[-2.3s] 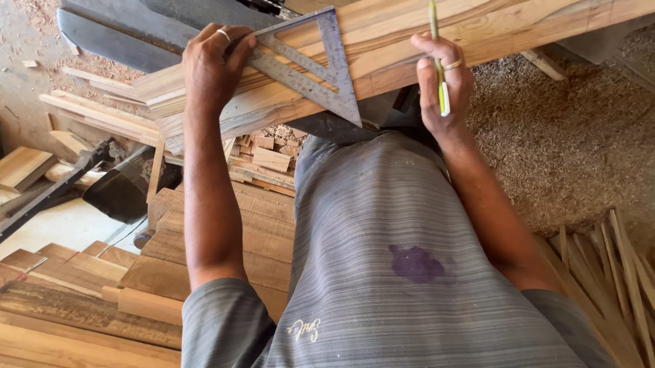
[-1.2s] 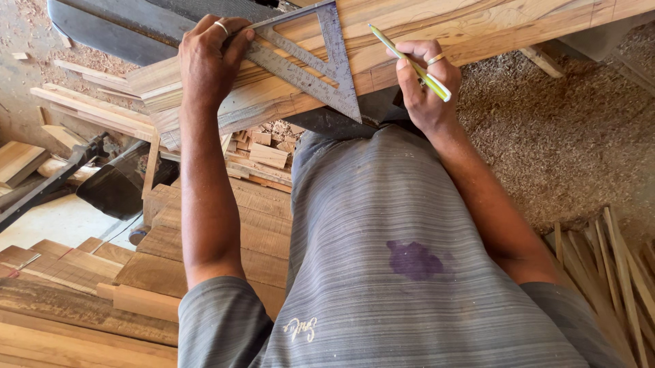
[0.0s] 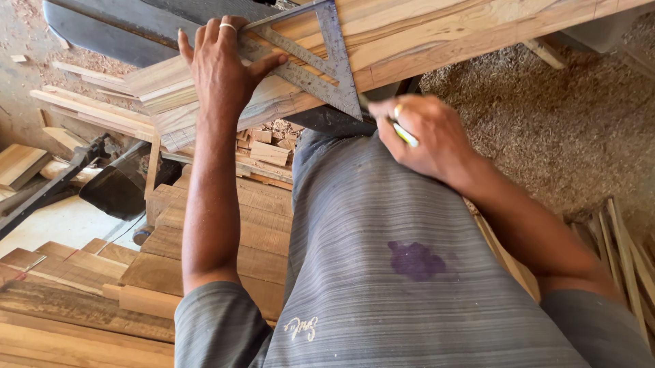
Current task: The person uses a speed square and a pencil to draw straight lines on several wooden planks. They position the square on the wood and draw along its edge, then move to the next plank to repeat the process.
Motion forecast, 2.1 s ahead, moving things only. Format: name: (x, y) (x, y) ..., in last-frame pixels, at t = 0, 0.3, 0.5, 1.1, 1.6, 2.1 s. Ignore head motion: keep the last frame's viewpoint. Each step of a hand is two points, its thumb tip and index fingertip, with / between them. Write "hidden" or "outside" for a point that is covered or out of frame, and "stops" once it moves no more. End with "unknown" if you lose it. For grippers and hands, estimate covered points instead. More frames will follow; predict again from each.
metal triangular speed square: (314, 57) (315, 54) (312, 52) (322, 56) (321, 55) (269, 83)
yellow-green pen with white end: (391, 122) (377, 40) (389, 116) (415, 92) (374, 35) (409, 123)
left hand: (289, 61)/(242, 22) (288, 58)/(242, 18) (287, 57)/(238, 17) (263, 26)/(255, 25) (261, 23)/(253, 22) (205, 56)/(202, 55)
right hand: (382, 119)/(377, 110) (368, 34)/(365, 25) (377, 105)/(370, 97) (407, 85)/(401, 74) (363, 30)/(362, 26) (395, 118)/(387, 106)

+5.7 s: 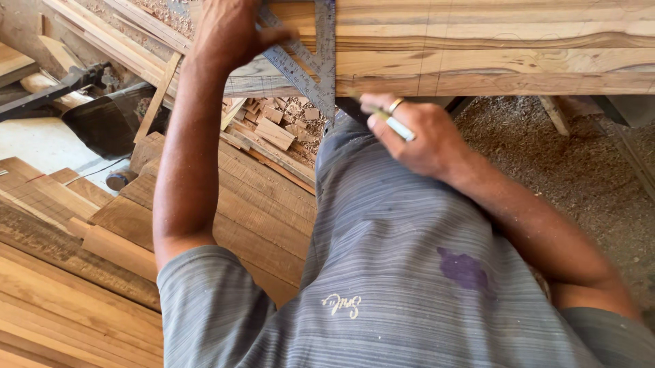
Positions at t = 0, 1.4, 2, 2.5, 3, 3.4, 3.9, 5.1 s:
metal triangular speed square: (307, 51) hidden hidden hidden (251, 25) (289, 94) (309, 93) (315, 97)
yellow-green pen with white end: (387, 119) (393, 80) (377, 124) (377, 96) (448, 97) (450, 93) (376, 85) (390, 69)
right hand: (376, 123)/(368, 105) (385, 83)/(382, 62) (368, 124)/(362, 104) (364, 96)/(357, 74) (439, 103)/(426, 86) (431, 88)/(432, 82) (348, 89)/(346, 81) (369, 68)/(371, 67)

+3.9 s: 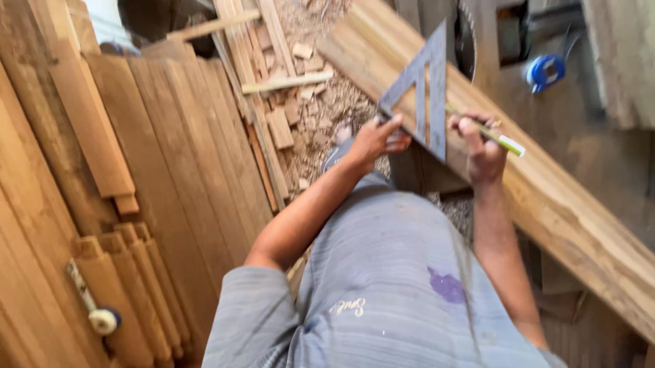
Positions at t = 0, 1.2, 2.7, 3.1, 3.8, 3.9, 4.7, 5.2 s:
metal triangular speed square: (422, 97) (420, 104) (422, 109) (422, 112) (422, 108) (424, 108) (427, 92) (425, 108)
yellow-green pen with white end: (488, 133) (496, 130) (448, 83) (437, 78) (437, 76) (462, 40) (415, 99) (461, 42)
left hand: (399, 115)/(401, 120) (393, 118)/(396, 132) (396, 122)/(399, 136) (398, 124)/(399, 139) stops
right hand: (467, 119)/(466, 112) (482, 117)/(481, 117) (424, 86)/(424, 81) (412, 84)/(412, 84) (416, 77)/(416, 79) (439, 48)/(438, 53) (399, 88)/(399, 90) (437, 51)/(434, 56)

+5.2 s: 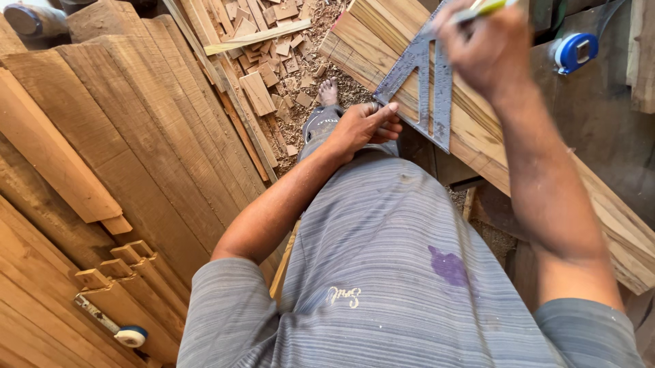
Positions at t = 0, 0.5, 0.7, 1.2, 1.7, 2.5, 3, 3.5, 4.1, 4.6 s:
metal triangular speed square: (424, 84) (422, 78) (424, 79) (424, 79) (422, 78) (422, 82) (423, 83) (421, 79) (425, 61) (420, 73)
yellow-green pen with white end: (473, 12) (451, 75) (475, 43) (466, 48) (463, 48) (436, 47) (423, 54) (414, 68) (403, 86) (429, 53)
left hand: (393, 105)/(394, 123) (392, 103)/(394, 121) (394, 103)/(397, 120) (392, 102)/(397, 115) stops
right hand: (442, 24)/(438, 29) (422, 65)/(420, 63) (461, 38)/(460, 30) (450, 45)/(453, 42) (447, 47)/(447, 43) (407, 57)/(407, 53) (399, 59)/(411, 57) unknown

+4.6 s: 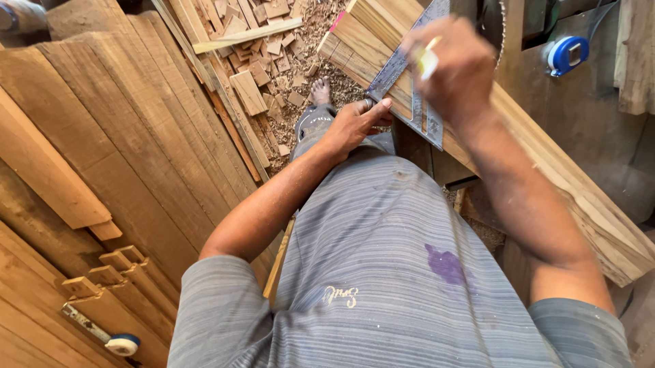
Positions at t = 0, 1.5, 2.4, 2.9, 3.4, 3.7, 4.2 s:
metal triangular speed square: (414, 80) (405, 68) (402, 65) (402, 66) (404, 52) (400, 63) (400, 61)
yellow-green pen with white end: (425, 59) (455, 52) (410, 30) (408, 27) (365, 84) hidden hidden
left hand: (386, 102)/(390, 117) (376, 88)/(384, 101) (371, 84)/(380, 106) stops
right hand: (416, 48)/(412, 57) (442, 42)/(443, 35) (384, 37)/(390, 37) (383, 40)/(384, 43) (361, 65)/(365, 66) outside/(416, 6) outside

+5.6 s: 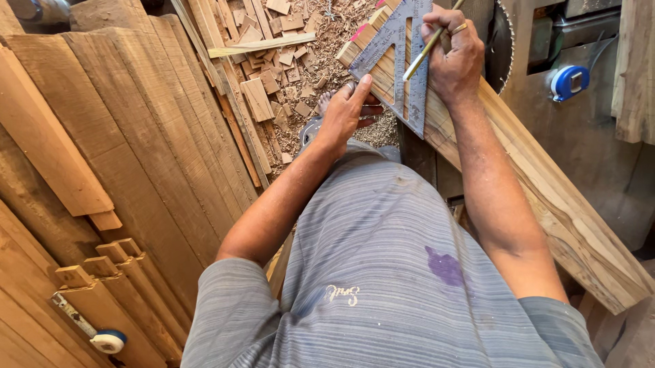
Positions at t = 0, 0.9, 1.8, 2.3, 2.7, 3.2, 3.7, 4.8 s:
metal triangular speed square: (399, 59) (396, 63) (394, 59) (390, 58) (389, 57) (388, 58) (394, 59) (558, 134)
yellow-green pen with white end: (434, 40) (426, 26) (409, 8) (412, 3) (416, 0) outside (386, 33) (543, 184)
left hand: (366, 79)/(373, 96) (366, 77)/(373, 91) (363, 74)/(372, 87) (357, 76)/(367, 89) (356, 75)/(366, 90) (355, 76)/(364, 90) (354, 76)/(363, 90) (528, 128)/(511, 134)
right hand: (426, 25)/(430, 22) (391, 31)/(389, 32) (381, 20)/(389, 22) outside/(412, 11) unknown

